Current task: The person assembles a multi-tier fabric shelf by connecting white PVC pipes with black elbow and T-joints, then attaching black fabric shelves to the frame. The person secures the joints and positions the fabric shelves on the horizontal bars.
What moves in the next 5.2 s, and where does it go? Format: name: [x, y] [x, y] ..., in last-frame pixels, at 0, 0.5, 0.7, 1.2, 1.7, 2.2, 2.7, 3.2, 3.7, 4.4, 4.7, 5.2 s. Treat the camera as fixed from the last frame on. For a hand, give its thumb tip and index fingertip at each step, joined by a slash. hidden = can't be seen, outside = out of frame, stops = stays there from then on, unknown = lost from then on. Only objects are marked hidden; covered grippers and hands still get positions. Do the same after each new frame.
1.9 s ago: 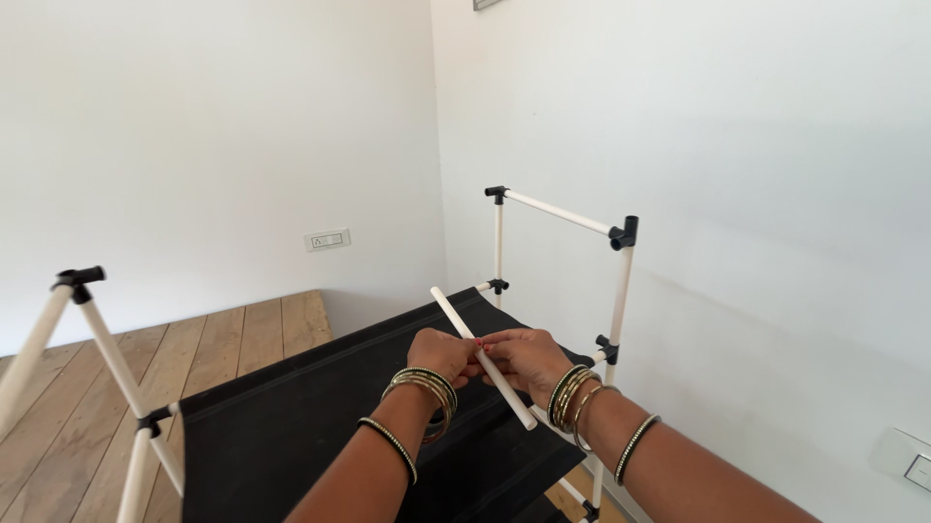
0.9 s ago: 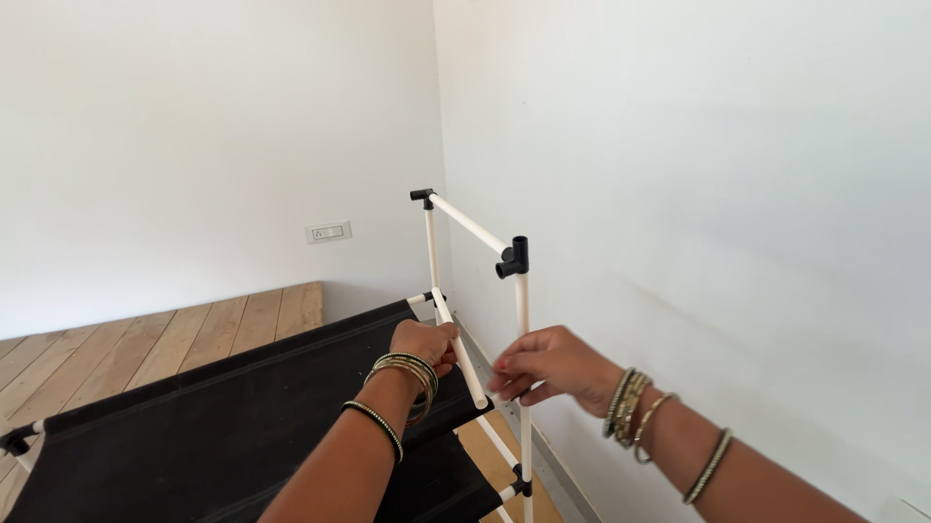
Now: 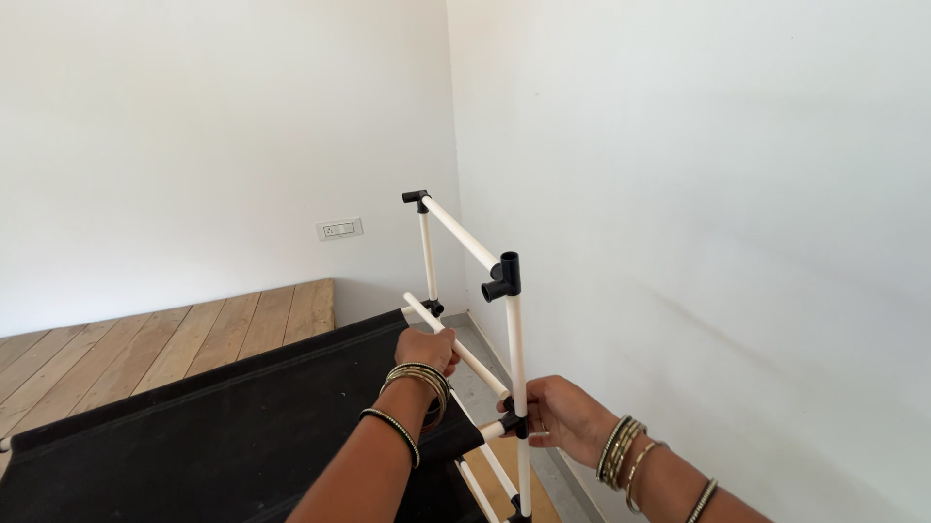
short white PVC pipe: [457, 346] [462, 349] [464, 352] [474, 348] [476, 349] [477, 350] [480, 353] [478, 358] [486, 367] stops
left hand: [452, 330]/[453, 351] [459, 333]/[458, 352] [461, 338]/[459, 356] [496, 347]/[491, 364] [501, 359]/[500, 372] [504, 362]/[507, 374] [471, 336]/[461, 355] [435, 311]/[432, 320] [446, 300]/[446, 311] [453, 300]/[451, 310] [447, 300]/[447, 308] [443, 298]/[447, 302]
right hand: [520, 387]/[502, 412] [526, 397]/[510, 417] [524, 397]/[512, 418] [520, 394]/[513, 411] [523, 396]/[517, 405] [524, 388]/[518, 406] [490, 349]/[486, 372] [467, 333]/[460, 346] [468, 342]/[462, 349] [472, 348]/[471, 355] [475, 346]/[473, 356] [485, 355]/[478, 366]

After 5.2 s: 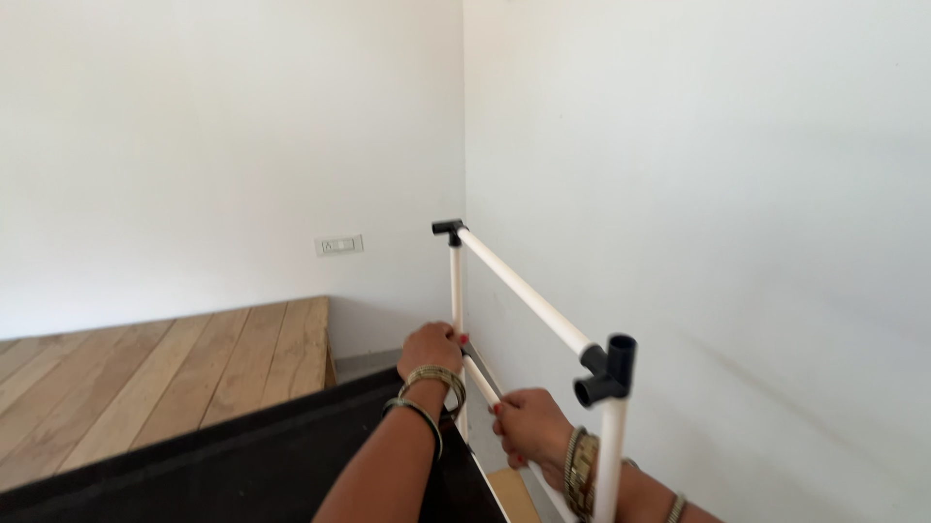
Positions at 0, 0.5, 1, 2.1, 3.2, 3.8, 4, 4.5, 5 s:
left hand: [452, 335]/[456, 340] [454, 335]/[454, 347] [459, 346]/[459, 352] [462, 357]/[453, 344] [393, 418]/[400, 415] [335, 502]/[348, 493] outside outside outside
right hand: [501, 409]/[492, 421] [495, 412]/[490, 422] [499, 413]/[488, 423] [498, 407]/[489, 417] [564, 376]/[550, 377] [601, 414]/[571, 420] [589, 440]/[579, 427] [442, 513]/[504, 451] outside/[433, 520]

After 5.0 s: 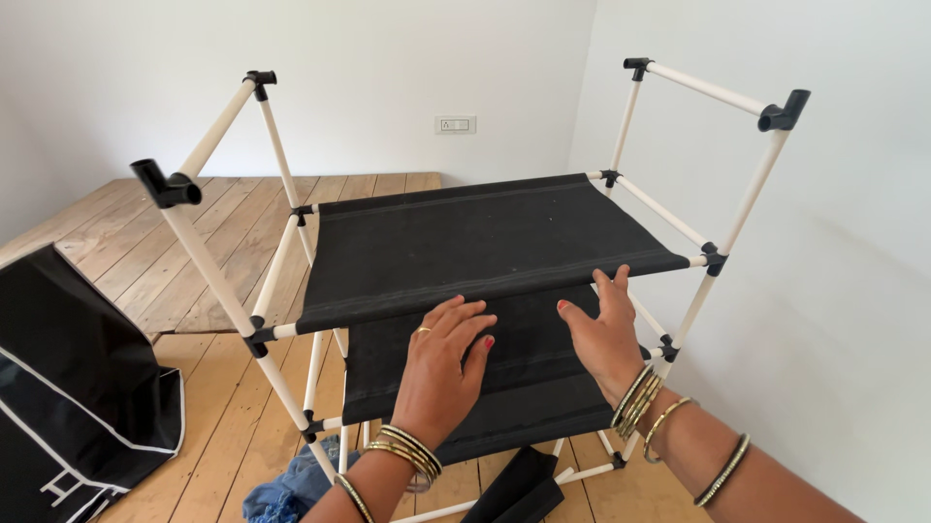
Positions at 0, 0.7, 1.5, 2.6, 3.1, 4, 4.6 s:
black fabric shelf panel with two white rods: [516, 491] [516, 491] [516, 491] [516, 491] [516, 491] [482, 511] [502, 504]
left hand: [486, 340]/[490, 319] [474, 473]/[476, 451] outside/[461, 509] outside outside outside outside/[463, 514]
right hand: [562, 306]/[597, 273] [549, 405]/[570, 381] [534, 493]/[541, 479] outside outside outside outside

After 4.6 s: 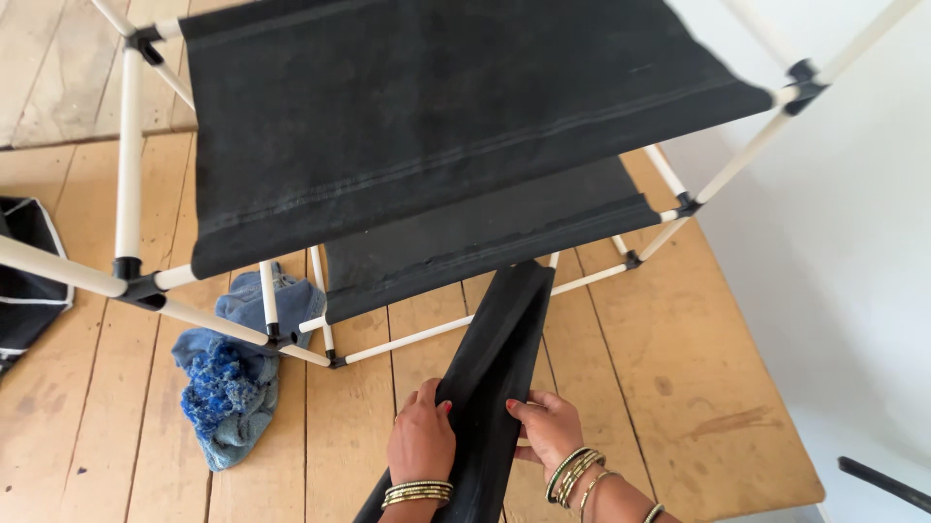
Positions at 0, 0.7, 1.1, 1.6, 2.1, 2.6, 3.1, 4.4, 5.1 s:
black fabric shelf panel with two white rods: [480, 407] outside outside outside outside outside hidden hidden hidden
left hand: [444, 402]/[437, 380] [446, 420]/[457, 404] [445, 392]/[449, 374] [428, 392]/[420, 381] [428, 390]/[427, 386] [428, 383]/[413, 388] [374, 316]/[315, 316] unknown
right hand: [510, 402]/[512, 396] [543, 413]/[527, 403] [565, 410]/[542, 382] [558, 375]/[576, 380] [573, 394]/[577, 382] [601, 365]/[609, 361] [629, 314]/[622, 319] outside/[662, 20] outside

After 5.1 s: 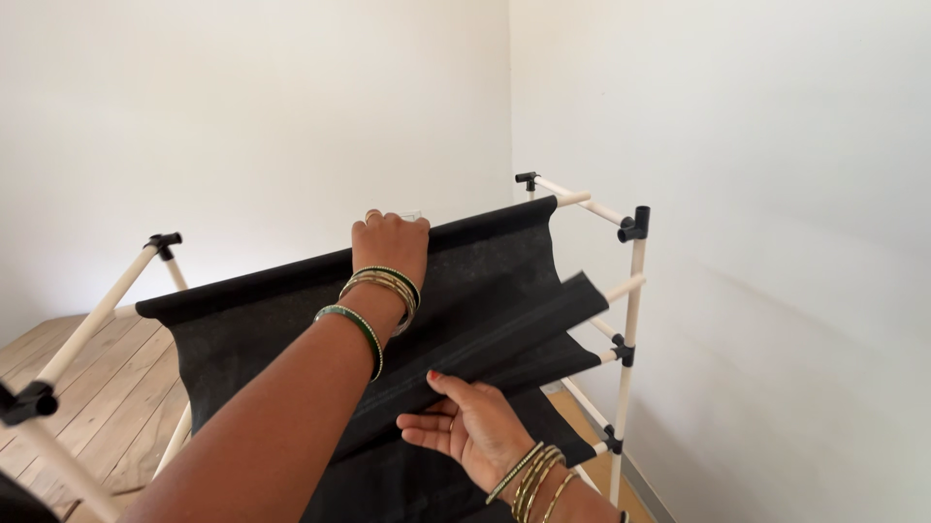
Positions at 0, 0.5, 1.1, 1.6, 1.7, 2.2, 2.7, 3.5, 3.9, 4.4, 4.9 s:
black fabric shelf panel with two white rods: [422, 341] [419, 339] [433, 352] [381, 362] [375, 357] [375, 374] [379, 353] [390, 357] [387, 354] [389, 346] [410, 353]
left hand: [409, 250]/[409, 243] [413, 268]/[413, 263] [422, 322]/[422, 321] [509, 298]/[494, 305] [530, 311]/[511, 299] [507, 301]/[515, 282] [493, 289]/[506, 266] [513, 286]/[527, 261] [506, 286]/[534, 255] [503, 287]/[535, 256] [573, 271]/[571, 251]
right hand: [435, 371]/[433, 392] [437, 360]/[429, 377] [439, 362]/[424, 382] [434, 357]/[417, 370] [435, 363]/[419, 368] [486, 359]/[477, 361] [593, 249]/[589, 247] [605, 230]/[595, 223] [604, 232]/[594, 224] [604, 229]/[595, 220] [605, 238]/[596, 231]

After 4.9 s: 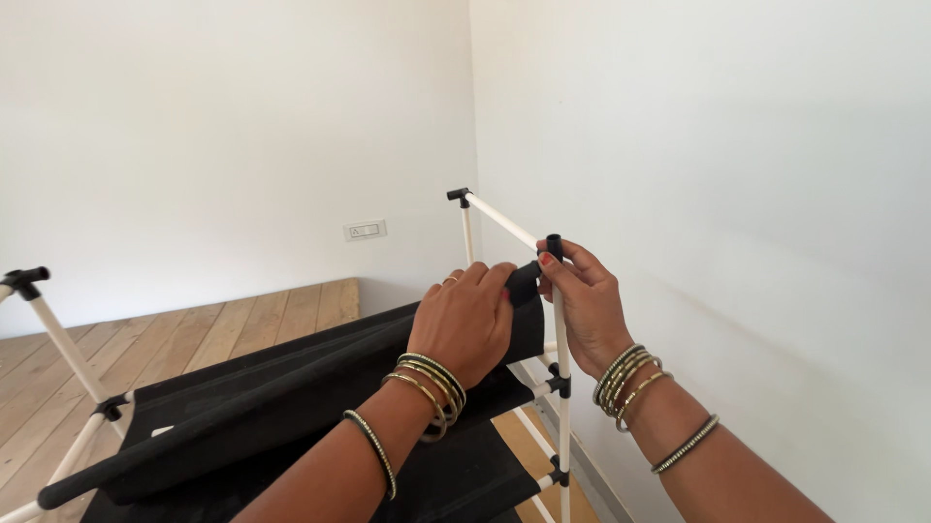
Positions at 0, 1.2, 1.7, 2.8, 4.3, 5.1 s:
black fabric shelf panel with two white rods: [320, 392] [385, 381] [343, 377] [383, 382] [320, 382] [305, 367]
left hand: [505, 295]/[506, 272] [523, 279]/[495, 312] [526, 287]/[498, 294] [492, 258]/[470, 297] [390, 311]/[379, 297] [385, 267]/[377, 271]
right hand: [542, 258]/[535, 248] [548, 258]/[534, 247] [551, 257]/[539, 248] [558, 317]/[548, 324] [467, 255]/[461, 267] [423, 236]/[429, 253]

